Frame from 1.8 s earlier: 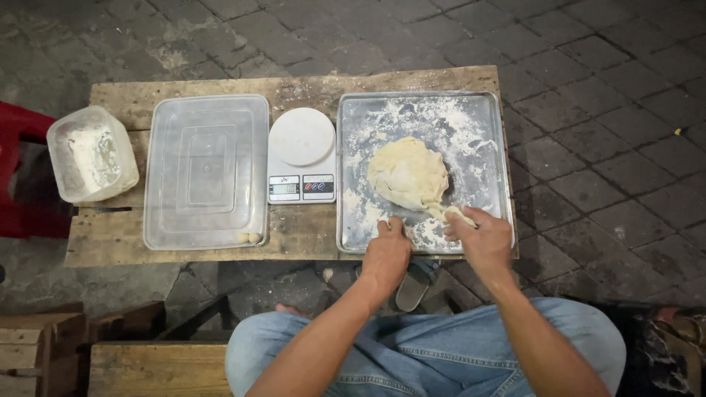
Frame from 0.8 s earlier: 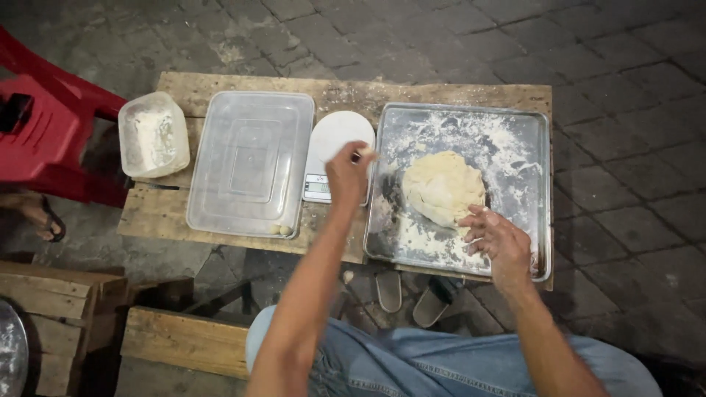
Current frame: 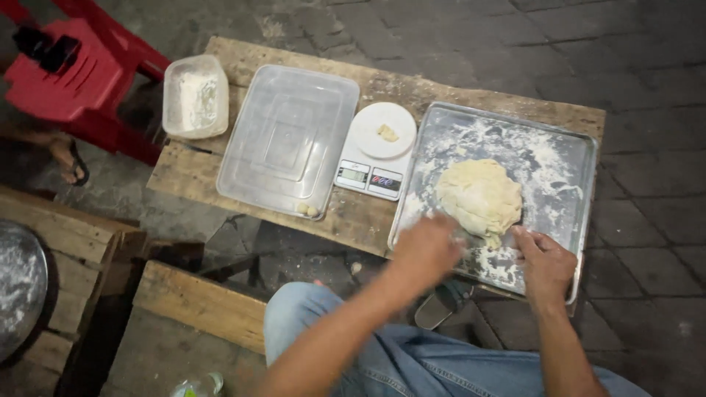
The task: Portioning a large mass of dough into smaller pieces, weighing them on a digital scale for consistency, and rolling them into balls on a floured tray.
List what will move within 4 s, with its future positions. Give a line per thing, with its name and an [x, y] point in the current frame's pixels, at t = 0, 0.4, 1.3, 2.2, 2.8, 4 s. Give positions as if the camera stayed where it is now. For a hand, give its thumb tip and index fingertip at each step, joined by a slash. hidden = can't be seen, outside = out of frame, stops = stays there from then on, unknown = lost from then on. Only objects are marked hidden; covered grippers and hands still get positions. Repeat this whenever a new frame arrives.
small dough piece: [387, 133] [387, 133] hidden [496, 219] [491, 219] hidden
left hand: [460, 242]/[447, 231] [451, 271]/[461, 276] [393, 138]/[383, 129] [495, 218]/[498, 213] [493, 207]/[484, 222] [498, 218]/[514, 225]
right hand: [515, 230]/[518, 235] [522, 229]/[512, 238] [511, 233]/[508, 241] [499, 223]/[493, 218] [491, 223]/[496, 218] [485, 228]/[489, 205]

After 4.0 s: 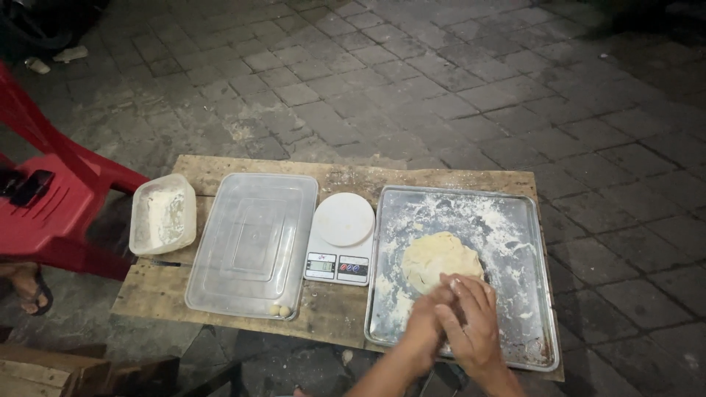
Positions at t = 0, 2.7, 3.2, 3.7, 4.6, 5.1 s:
small dough piece: hidden hidden hidden hidden [356, 250] [258, 303]
left hand: [455, 291]/[472, 294] [462, 303]/[484, 309] [458, 310]/[470, 312] [439, 287]/[455, 266] [365, 255]/[360, 244] [252, 309]/[259, 296]
right hand: [443, 305]/[442, 280] [440, 292]/[462, 272] [458, 320]/[470, 282] [448, 309]/[446, 264] [499, 280]/[480, 264] [507, 310]/[502, 301]

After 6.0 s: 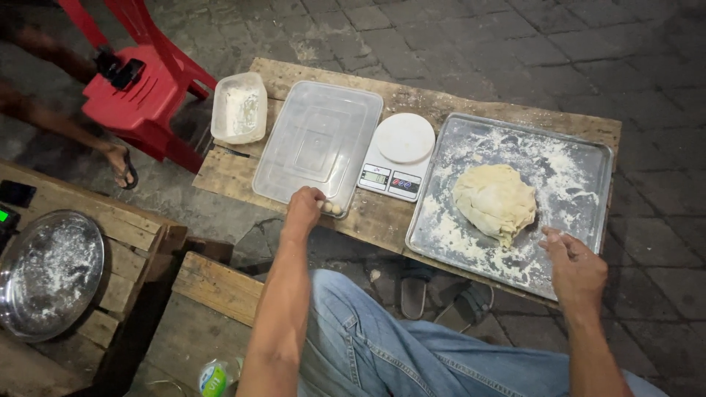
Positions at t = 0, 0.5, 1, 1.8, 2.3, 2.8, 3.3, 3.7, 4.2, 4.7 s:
small dough piece: hidden hidden hidden hidden hidden [522, 229] [549, 213] [504, 220] [408, 145] [410, 143]
left hand: [310, 203]/[322, 199] [315, 204]/[325, 198] [447, 261]/[456, 242] [473, 269]/[475, 266] [477, 266]/[473, 264] [477, 266]/[474, 265] [479, 265]/[474, 264] [507, 228]/[500, 211] [409, 143]/[404, 137] [471, 275]/[474, 258]
right hand: [555, 236]/[547, 229] [558, 241]/[549, 239] [517, 240]/[550, 224] [502, 228]/[530, 212] [511, 232]/[521, 223] [521, 227]/[529, 222] [544, 214]/[556, 210] [509, 223]/[518, 220] [523, 211]/[529, 205] [461, 221]/[485, 187]

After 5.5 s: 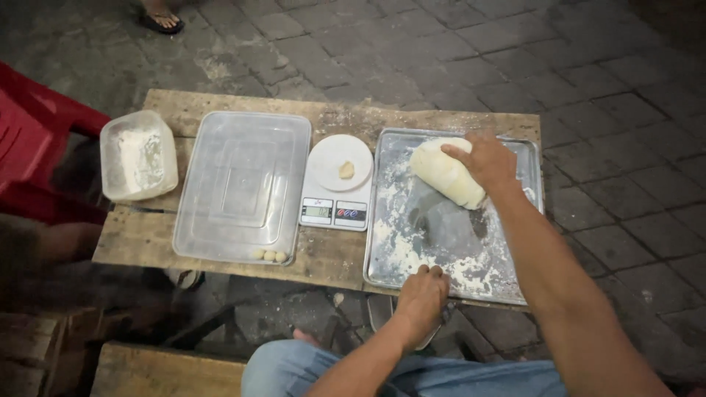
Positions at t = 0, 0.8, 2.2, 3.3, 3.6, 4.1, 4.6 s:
large dough mass: [449, 171] [467, 193] [451, 214] [443, 210] [443, 212] [440, 193] [445, 198]
left hand: [433, 305]/[443, 291] [437, 293]/[440, 290] [440, 295]/[439, 294] [439, 291]/[439, 291] [441, 290]/[440, 290] [443, 290]/[441, 287] [386, 223]/[384, 218]
right hand: [443, 147]/[466, 135] [445, 218]/[492, 207] [426, 232]/[441, 199] [430, 244]/[437, 208] [422, 252]/[416, 207] [417, 197]/[431, 172] [459, 253]/[468, 228]

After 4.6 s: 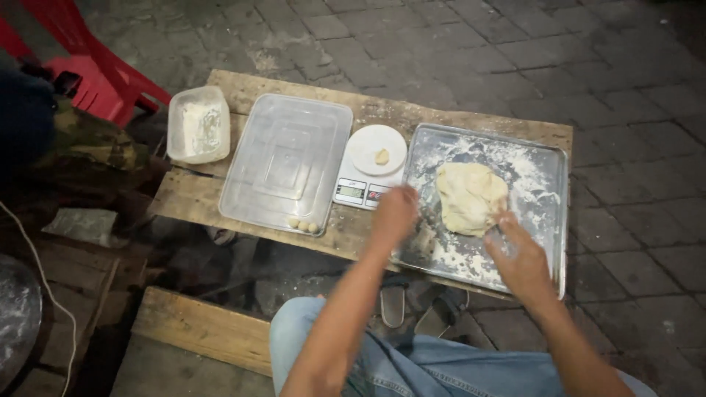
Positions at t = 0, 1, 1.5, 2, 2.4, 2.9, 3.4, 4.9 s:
small dough piece: [382, 157] [471, 229] [474, 224] [469, 229] [471, 233] [471, 237] [478, 226] hidden
left hand: [413, 207]/[412, 204] [473, 222]/[471, 218] [484, 223]/[473, 235] [470, 225]/[472, 217] [480, 230]/[482, 221] [476, 226]/[475, 234] [485, 219]/[484, 222] [468, 209]/[480, 197]
right hand: [481, 237]/[492, 214] [479, 227]/[475, 225] [479, 228]/[481, 219] [476, 230]/[473, 228] [480, 231]/[471, 228] [475, 241]/[472, 226] [482, 232]/[485, 227] [465, 233]/[473, 185]

